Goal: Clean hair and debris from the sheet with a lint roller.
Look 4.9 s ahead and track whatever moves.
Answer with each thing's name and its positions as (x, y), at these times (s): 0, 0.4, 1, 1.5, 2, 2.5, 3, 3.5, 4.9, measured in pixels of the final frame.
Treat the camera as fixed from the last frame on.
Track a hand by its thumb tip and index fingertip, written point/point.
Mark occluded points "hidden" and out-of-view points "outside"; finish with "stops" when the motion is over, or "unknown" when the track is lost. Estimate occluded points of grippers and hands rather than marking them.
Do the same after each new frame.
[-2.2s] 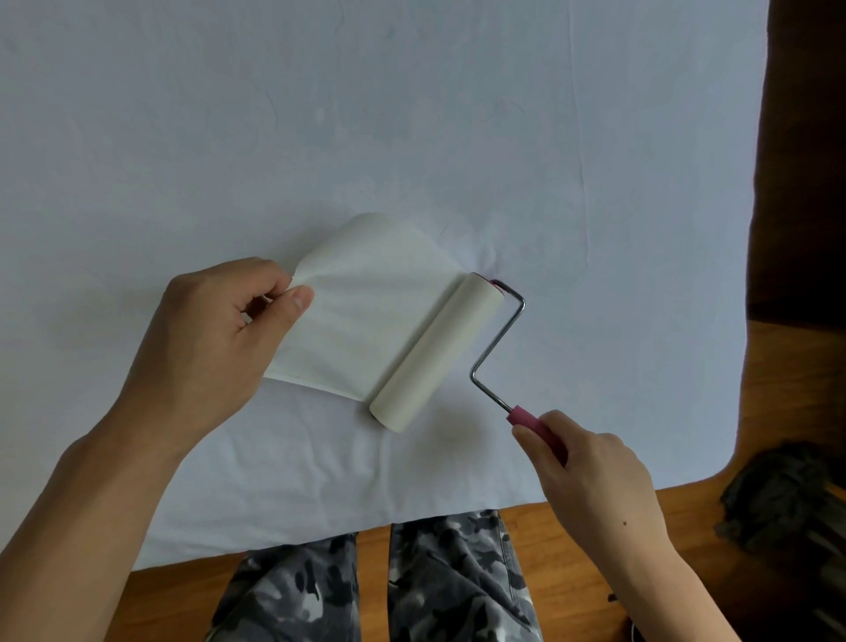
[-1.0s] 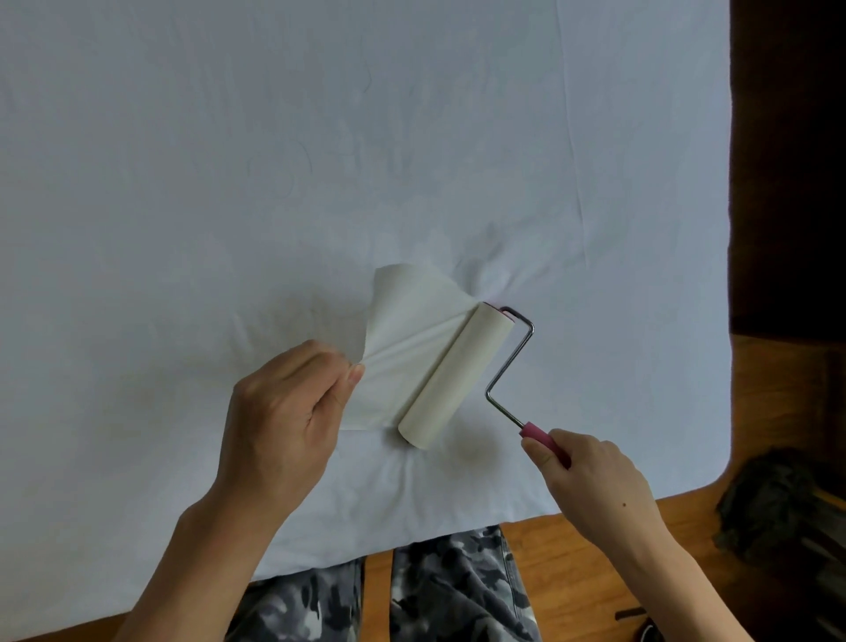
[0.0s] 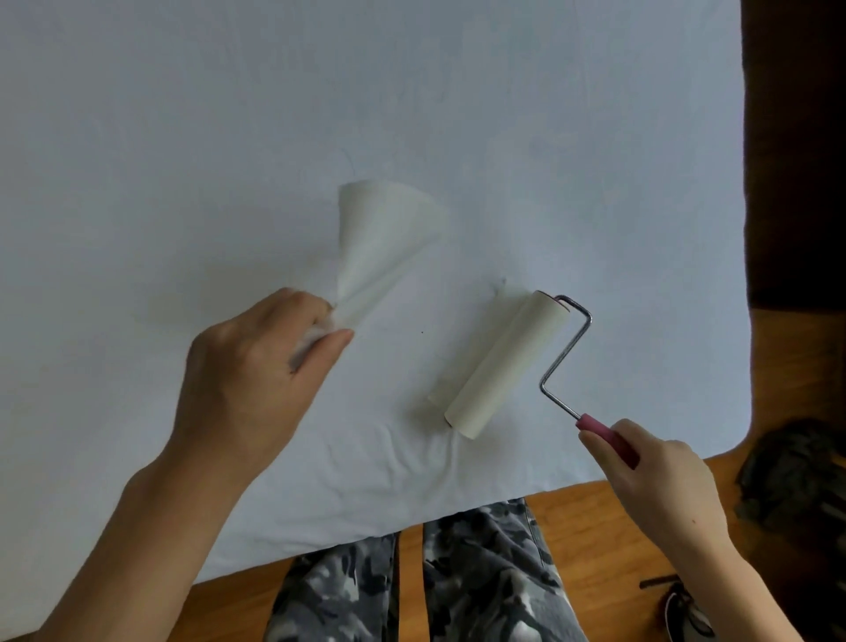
lint roller with pink handle: (508, 364) (497, 357) (466, 335) (388, 272) (512, 267) outside outside outside outside
white adhesive lint sheet: (374, 254) (375, 256) (327, 256) (282, 260) (325, 217) (834, 423) outside outside outside
left hand: (344, 324)/(318, 325) (362, 347)/(344, 335) (318, 341)/(325, 326) (273, 324)/(290, 316) (327, 316)/(313, 326) outside outside outside outside
right hand: (584, 440)/(607, 464) (565, 421)/(592, 451) (538, 390)/(552, 411) (467, 328)/(487, 353) (575, 376)/(573, 407) outside outside outside outside

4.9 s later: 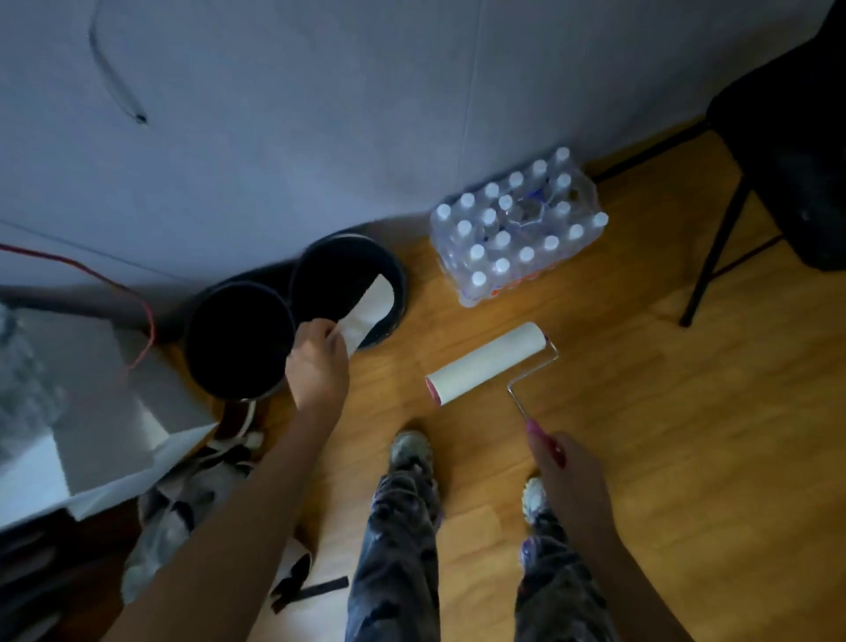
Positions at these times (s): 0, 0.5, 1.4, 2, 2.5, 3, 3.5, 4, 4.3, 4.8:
lint roller with pink handle: (486, 363) (461, 351) outside outside outside outside outside outside outside outside
white adhesive lint sheet: (365, 314) (372, 297) hidden hidden hidden hidden hidden hidden hidden hidden
left hand: (330, 334)/(335, 343) (357, 369)/(351, 346) outside outside outside outside outside outside outside outside
right hand: (531, 429)/(544, 469) (492, 411)/(495, 446) unknown

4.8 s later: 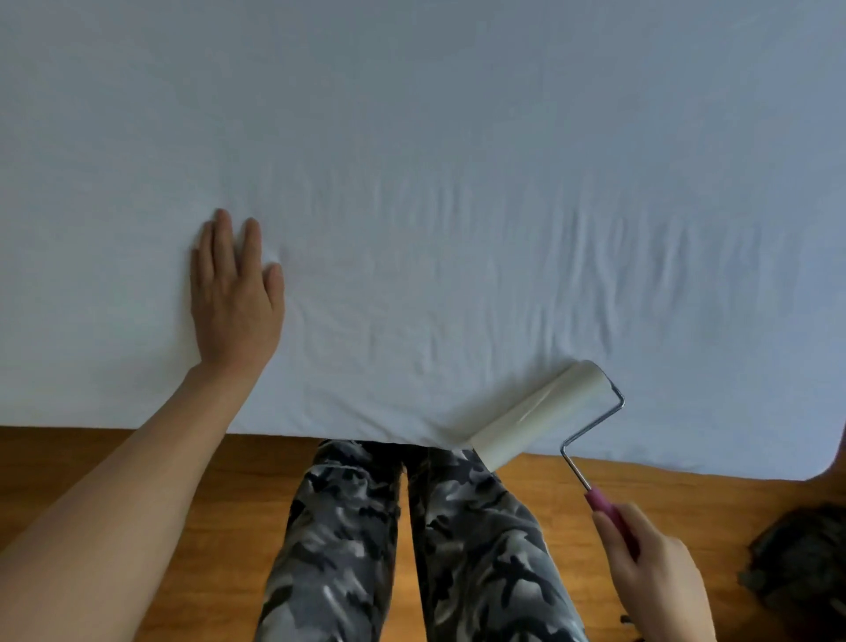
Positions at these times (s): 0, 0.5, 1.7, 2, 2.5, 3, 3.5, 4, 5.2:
lint roller with pink handle: (541, 414) (258, 220) (416, 393) (164, 357) (367, 366) (622, 424) (317, 306) (25, 105) outside
left hand: (268, 261)/(244, 223) (164, 220)/(158, 195) (163, 361)/(142, 328) (114, 374)/(95, 342) (161, 373)/(133, 336) (269, 367)/(251, 333) (124, 292)/(95, 253) (35, 242)/(11, 203) (222, 142)/(194, 95)
right hand: (592, 527)/(595, 532) (351, 285)/(373, 294) (498, 456)/(506, 453) (272, 374)/(290, 368) (451, 403)/(465, 402) (719, 496)/(722, 486) (391, 371)/(410, 376) (150, 165)/(177, 197) (361, 54)/(390, 106)

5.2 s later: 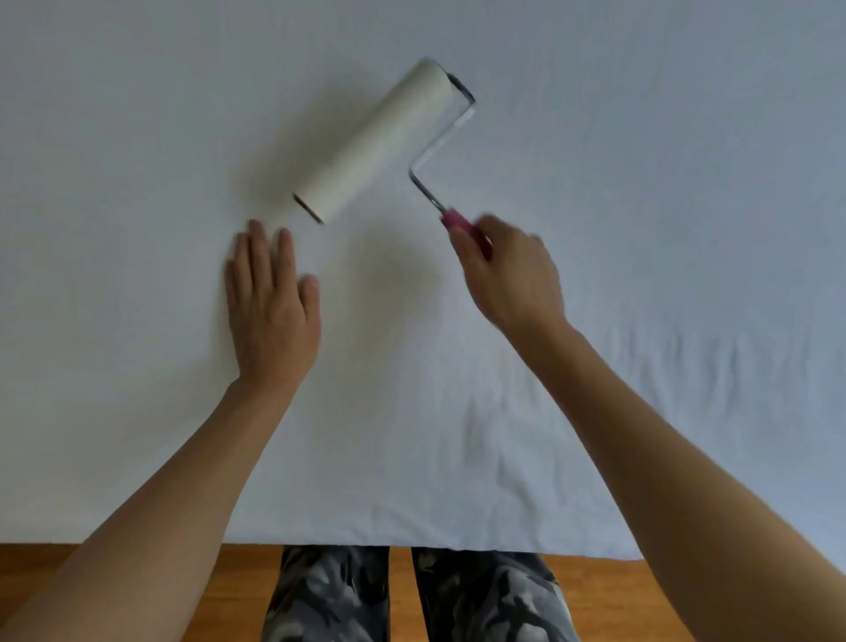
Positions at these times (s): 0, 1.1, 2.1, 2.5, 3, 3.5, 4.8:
lint roller with pink handle: (375, 142) (589, 328) (608, 408) (612, 329) (482, 96) (602, 443) (742, 347)
left hand: (301, 274)/(277, 232) (400, 264)/(378, 222) (461, 254)/(444, 210) (401, 251)/(382, 210) (371, 260)/(359, 217) (428, 302)/(409, 271) (571, 187)/(550, 148)
right hand: (450, 220)/(471, 258) (649, 420)/(660, 442) (627, 511)/(633, 541) (621, 441)/(621, 472) (516, 182)/(509, 216) (646, 543)/(650, 538) (793, 436)/(791, 439)

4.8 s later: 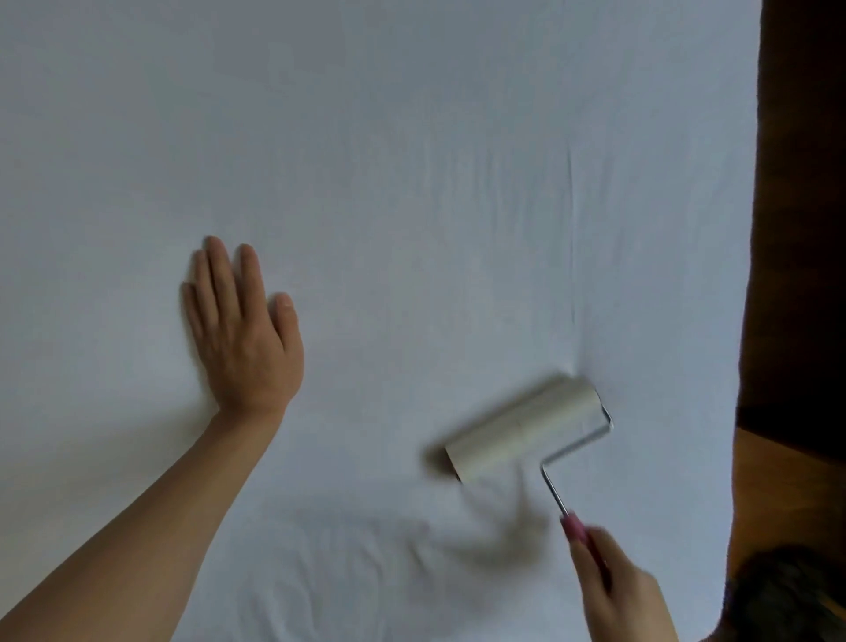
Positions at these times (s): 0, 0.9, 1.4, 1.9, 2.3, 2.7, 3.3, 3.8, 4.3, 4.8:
lint roller with pink handle: (524, 429) (447, 123) (613, 476) (666, 601) (544, 537) (594, 591) outside outside outside outside
left hand: (271, 292)/(238, 251) (277, 289)/(240, 246) (342, 374)/(317, 326) (452, 523)/(438, 471) (433, 595)/(414, 543) (453, 614)/(413, 569) outside/(656, 615) outside outside outside/(757, 40)
right hand: (564, 538)/(556, 546) (504, 209)/(501, 247) (663, 595)/(642, 578) outside (593, 604)/(586, 617) outside outside outside outside outside

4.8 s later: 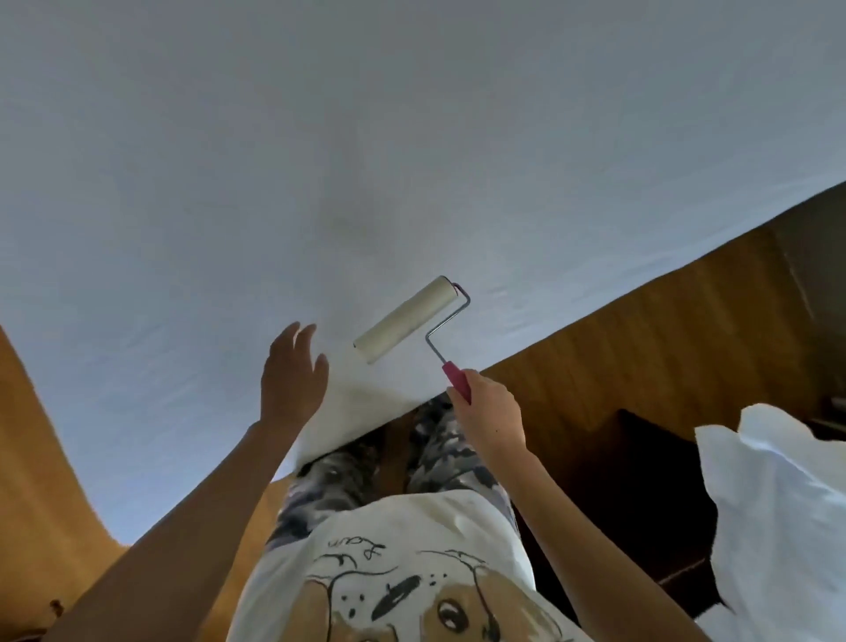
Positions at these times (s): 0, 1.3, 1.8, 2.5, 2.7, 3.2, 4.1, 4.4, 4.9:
lint roller with pink handle: (406, 319) (420, 302) (395, 291) (419, 326) (444, 345) (304, 317) (517, 327) (480, 242) (414, 208)
left hand: (320, 356)/(308, 328) (289, 272)/(269, 254) (285, 280)/(270, 260) (269, 291)/(260, 272) (270, 292)/(261, 273) (247, 295)/(246, 282) (364, 295)/(347, 277) (401, 258)/(382, 242) (382, 273)/(365, 257)
right hand: (447, 385)/(454, 378) (443, 350)/(442, 331) (426, 339)/(425, 316) (450, 369)/(445, 346) (476, 387)/(473, 362) (362, 328)/(346, 316) (572, 332)/(554, 316) (538, 263)/(525, 244) (462, 231)/(446, 216)

